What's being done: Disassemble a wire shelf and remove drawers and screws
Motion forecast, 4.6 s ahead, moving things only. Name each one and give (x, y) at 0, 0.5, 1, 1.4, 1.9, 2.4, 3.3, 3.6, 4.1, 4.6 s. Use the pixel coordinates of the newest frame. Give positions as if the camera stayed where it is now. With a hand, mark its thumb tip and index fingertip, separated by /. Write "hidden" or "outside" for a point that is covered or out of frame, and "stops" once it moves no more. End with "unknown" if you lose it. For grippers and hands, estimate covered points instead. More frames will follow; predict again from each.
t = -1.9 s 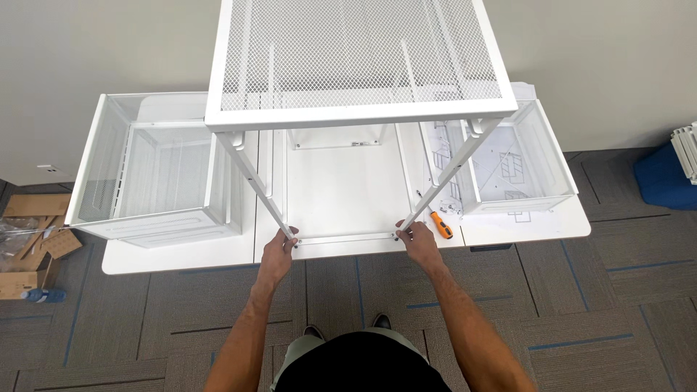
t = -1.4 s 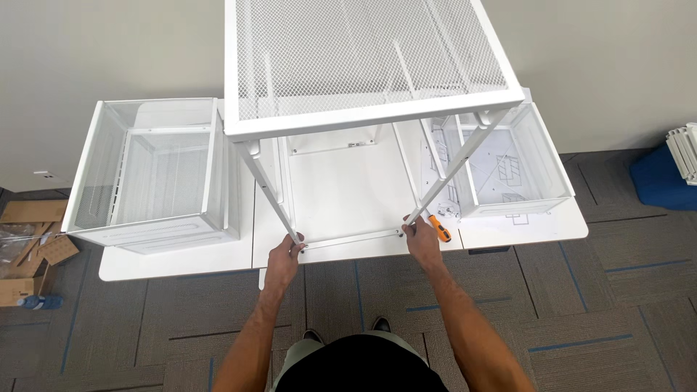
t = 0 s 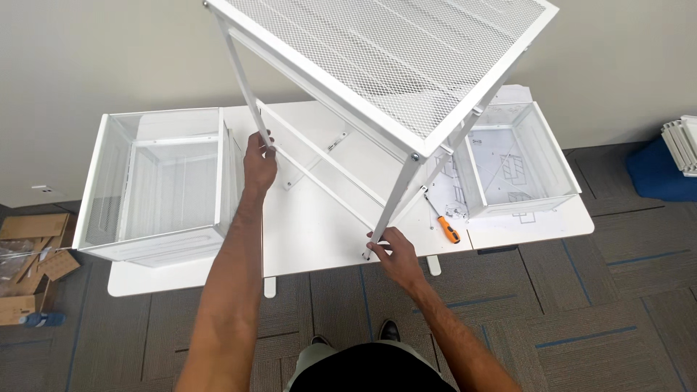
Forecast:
white metal shelf frame with mesh top: (370, 93) (357, 78) (369, 68) (380, 68) stops
orange-handled screwdriver: (445, 225) (445, 225) (445, 225) (445, 225) (449, 220) (476, 223) (548, 223) (579, 192) (573, 161) (570, 156)
left hand: (269, 149)/(265, 131) (278, 194)/(271, 186) (289, 206)/(278, 194) (296, 237)/(277, 226) (351, 252)/(347, 242) (398, 234)/(399, 227) (444, 173)/(436, 161) (477, 114)/(467, 100) (488, 73)/(482, 74) (487, 70)/(486, 85)
right hand: (369, 245)/(371, 235) (411, 211)/(418, 205) (426, 204)/(429, 193) (461, 225)/(461, 220) (448, 229)/(451, 222) (470, 228)/(476, 220) (525, 223)/(533, 202) (547, 191)/(562, 168) (544, 159)/(560, 138) (542, 157)/(558, 136)

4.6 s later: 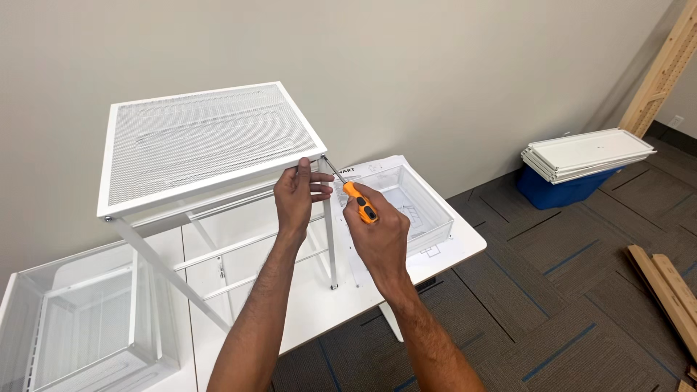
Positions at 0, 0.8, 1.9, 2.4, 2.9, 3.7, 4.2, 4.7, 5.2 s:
left hand: (304, 158)/(317, 166) (320, 174)/(316, 163) (332, 186)/(320, 165) stops
right hand: (352, 202)/(359, 186) (347, 195)/(353, 185) (352, 203)/(351, 182) (352, 204)/(353, 186) (355, 203)/(352, 188) (358, 207)/(360, 184) (356, 207)/(352, 186) (346, 203)/(345, 193) (347, 202)/(350, 190)

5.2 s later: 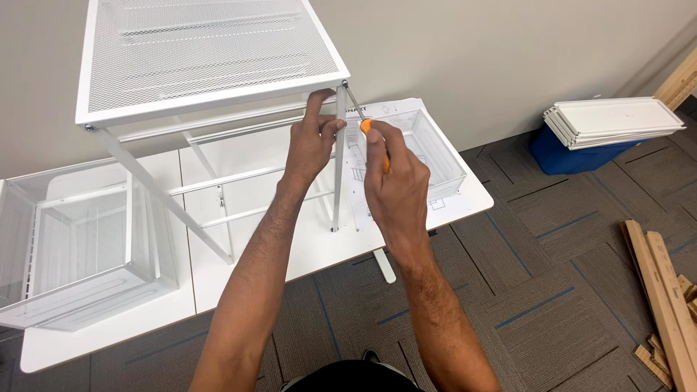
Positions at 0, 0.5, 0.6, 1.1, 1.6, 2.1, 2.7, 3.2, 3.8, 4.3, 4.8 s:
right hand: (368, 135)/(372, 122) (374, 136)/(379, 120) (381, 140)/(381, 115) (373, 146)/(368, 118) (374, 149)/(378, 118) (371, 145)/(378, 114) (374, 143)/(379, 123) (381, 141)/(380, 118) (376, 143)/(392, 115) (378, 144)/(382, 124) (383, 137)/(388, 121)

